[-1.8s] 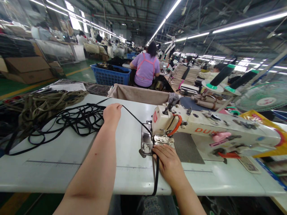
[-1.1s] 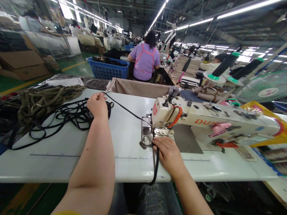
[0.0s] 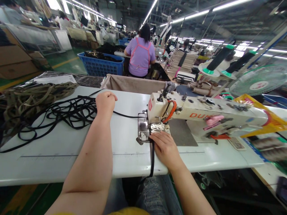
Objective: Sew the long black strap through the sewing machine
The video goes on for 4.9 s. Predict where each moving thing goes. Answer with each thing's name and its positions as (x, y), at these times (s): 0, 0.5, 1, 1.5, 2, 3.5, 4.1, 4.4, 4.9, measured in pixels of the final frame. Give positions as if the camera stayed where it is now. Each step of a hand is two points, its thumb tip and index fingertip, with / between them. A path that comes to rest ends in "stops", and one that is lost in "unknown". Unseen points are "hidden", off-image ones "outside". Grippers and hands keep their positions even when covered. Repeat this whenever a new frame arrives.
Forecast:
left hand: (112, 100)/(117, 100) (114, 100)/(119, 100) (115, 102)/(120, 102) (118, 103)/(122, 103) (122, 106)/(126, 106) (125, 109)/(129, 109) (126, 111)/(130, 110) stops
right hand: (156, 141)/(149, 137) (156, 147)/(159, 149) (165, 148)/(167, 154) (184, 185)/(190, 194) (151, 186)/(151, 175) (148, 184)/(148, 181) (146, 186)/(150, 190) (143, 197)/(146, 199) (156, 178)/(154, 179)

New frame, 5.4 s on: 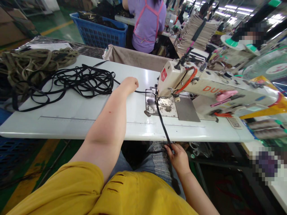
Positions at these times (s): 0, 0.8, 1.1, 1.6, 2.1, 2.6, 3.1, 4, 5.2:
left hand: (134, 87)/(138, 88) (134, 87)/(137, 88) (134, 87)/(138, 88) (134, 87)/(138, 88) (134, 87)/(138, 88) (135, 88)/(138, 88) (135, 88)/(138, 87) (141, 87)/(144, 87) (151, 91)/(151, 92)
right hand: (165, 145)/(168, 149) (166, 159)/(169, 158) (167, 156)/(171, 158) (171, 155)/(169, 147) unknown

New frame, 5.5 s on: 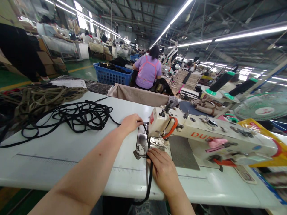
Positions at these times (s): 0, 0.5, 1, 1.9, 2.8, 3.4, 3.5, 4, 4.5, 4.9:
long black strap: (89, 115) (86, 114) (82, 115) (80, 114) (76, 117) (87, 114) stops
left hand: (142, 122)/(142, 123) (136, 115)/(136, 117) (127, 108)/(127, 110) (106, 100)/(106, 100) unknown

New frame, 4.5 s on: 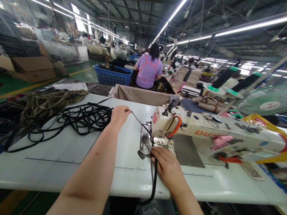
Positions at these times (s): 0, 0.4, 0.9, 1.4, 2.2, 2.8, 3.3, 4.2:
long black strap: (90, 116) (90, 116) (86, 117) (80, 117) (91, 116) (91, 117) (90, 116) (86, 116)
left hand: (129, 111)/(130, 112) (123, 107)/(122, 108) (113, 101)/(112, 103) (98, 101)/(99, 102) (144, 127)/(144, 123) (145, 126)/(145, 127) (137, 116)/(137, 119) (119, 105)/(120, 108)

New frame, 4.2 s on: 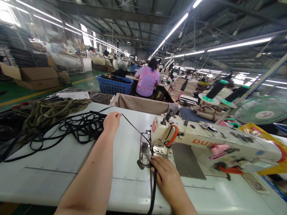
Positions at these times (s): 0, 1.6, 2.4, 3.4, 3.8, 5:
long black strap: (88, 125) (85, 133) (95, 132) (92, 125) (93, 126) (87, 127)
left hand: (120, 114)/(120, 117) (109, 108)/(101, 104) (140, 133)/(140, 128) (141, 130)/(141, 132) (136, 125)/(136, 127) (112, 114)/(113, 115)
right hand: (154, 167)/(149, 160) (153, 168)/(150, 165) (151, 167)/(151, 166) (153, 166)/(149, 162) stops

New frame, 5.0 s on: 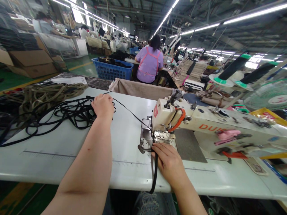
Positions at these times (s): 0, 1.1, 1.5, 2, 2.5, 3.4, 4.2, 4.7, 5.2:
long black strap: (82, 112) (91, 110) (91, 110) (90, 110) (87, 110) (88, 110) (87, 110) (91, 111) (88, 111)
left hand: (110, 99)/(111, 100) (141, 136)/(142, 135) (156, 143)/(151, 142) (157, 141)/(158, 135) (147, 164)/(145, 160) (148, 125)/(148, 121) (142, 115)/(142, 116) (134, 108)/(134, 110) (125, 102)/(126, 104)
right hand: (154, 152)/(150, 147) (156, 153)/(151, 147) (157, 153)/(154, 149) (159, 153)/(155, 149) (161, 153)/(157, 150) (154, 153)/(151, 144) stops

